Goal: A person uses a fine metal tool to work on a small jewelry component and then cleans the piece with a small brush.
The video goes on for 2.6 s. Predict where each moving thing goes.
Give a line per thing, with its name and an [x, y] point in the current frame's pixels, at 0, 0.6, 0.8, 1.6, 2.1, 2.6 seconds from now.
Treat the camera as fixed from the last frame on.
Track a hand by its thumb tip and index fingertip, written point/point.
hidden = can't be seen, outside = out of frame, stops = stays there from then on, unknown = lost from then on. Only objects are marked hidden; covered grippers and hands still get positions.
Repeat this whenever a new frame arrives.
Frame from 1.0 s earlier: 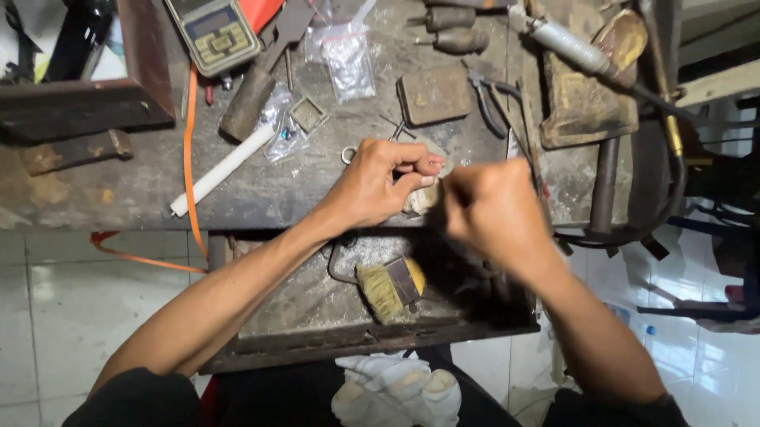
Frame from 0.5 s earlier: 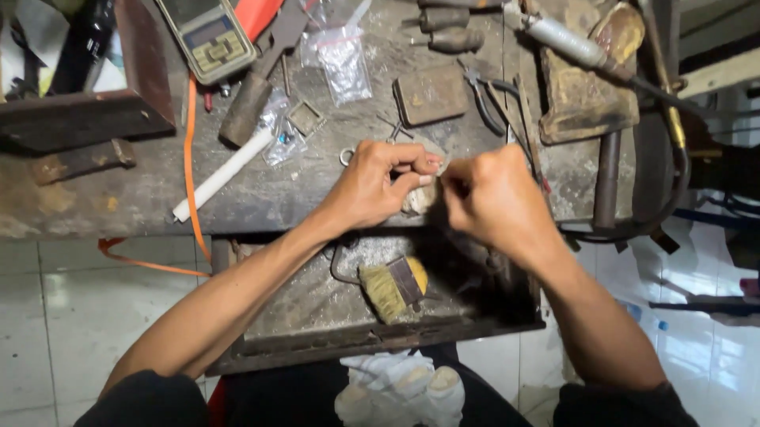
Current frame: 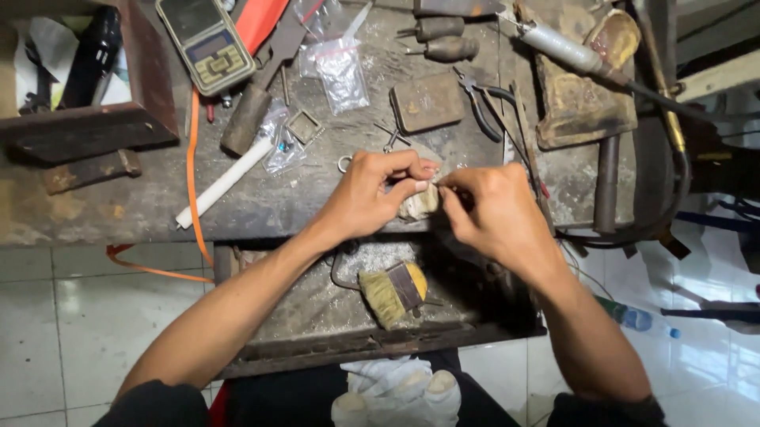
left hand: [425, 184]/[427, 180] [424, 179]/[430, 175] [426, 178]/[435, 169] [425, 181]/[437, 162] [425, 180]/[427, 176] [422, 181]/[430, 181]

